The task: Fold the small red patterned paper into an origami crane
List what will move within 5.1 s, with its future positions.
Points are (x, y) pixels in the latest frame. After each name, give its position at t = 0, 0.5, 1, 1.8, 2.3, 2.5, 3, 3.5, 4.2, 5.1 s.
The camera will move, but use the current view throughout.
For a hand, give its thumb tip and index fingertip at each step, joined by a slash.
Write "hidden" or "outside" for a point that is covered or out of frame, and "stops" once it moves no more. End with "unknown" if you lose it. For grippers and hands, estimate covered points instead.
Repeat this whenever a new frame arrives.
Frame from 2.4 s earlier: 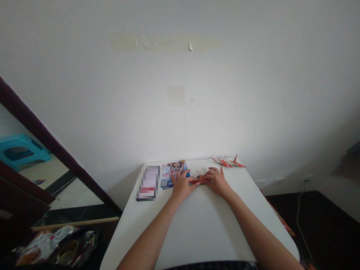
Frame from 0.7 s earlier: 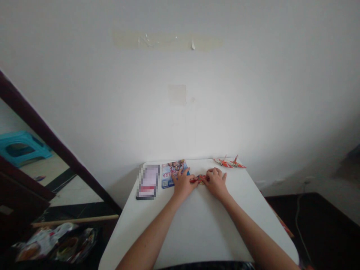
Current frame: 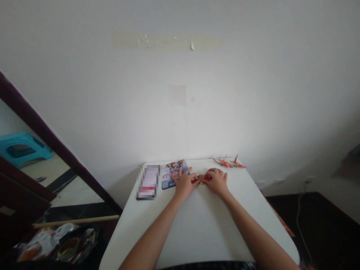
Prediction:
left hand: (199, 182)/(197, 181) (196, 183)/(198, 181) (197, 183)/(198, 179) (194, 179)/(194, 174) (192, 178)/(192, 180) (193, 179)/(194, 179) (201, 186)/(200, 178) (197, 182)/(198, 179) stops

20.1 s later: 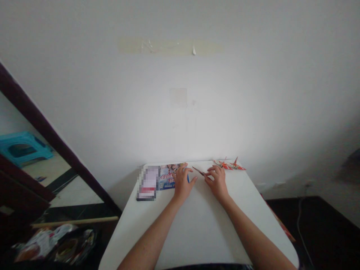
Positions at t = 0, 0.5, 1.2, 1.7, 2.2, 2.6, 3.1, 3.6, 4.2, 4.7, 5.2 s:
left hand: (194, 177)/(193, 173) (197, 178)/(199, 176) stops

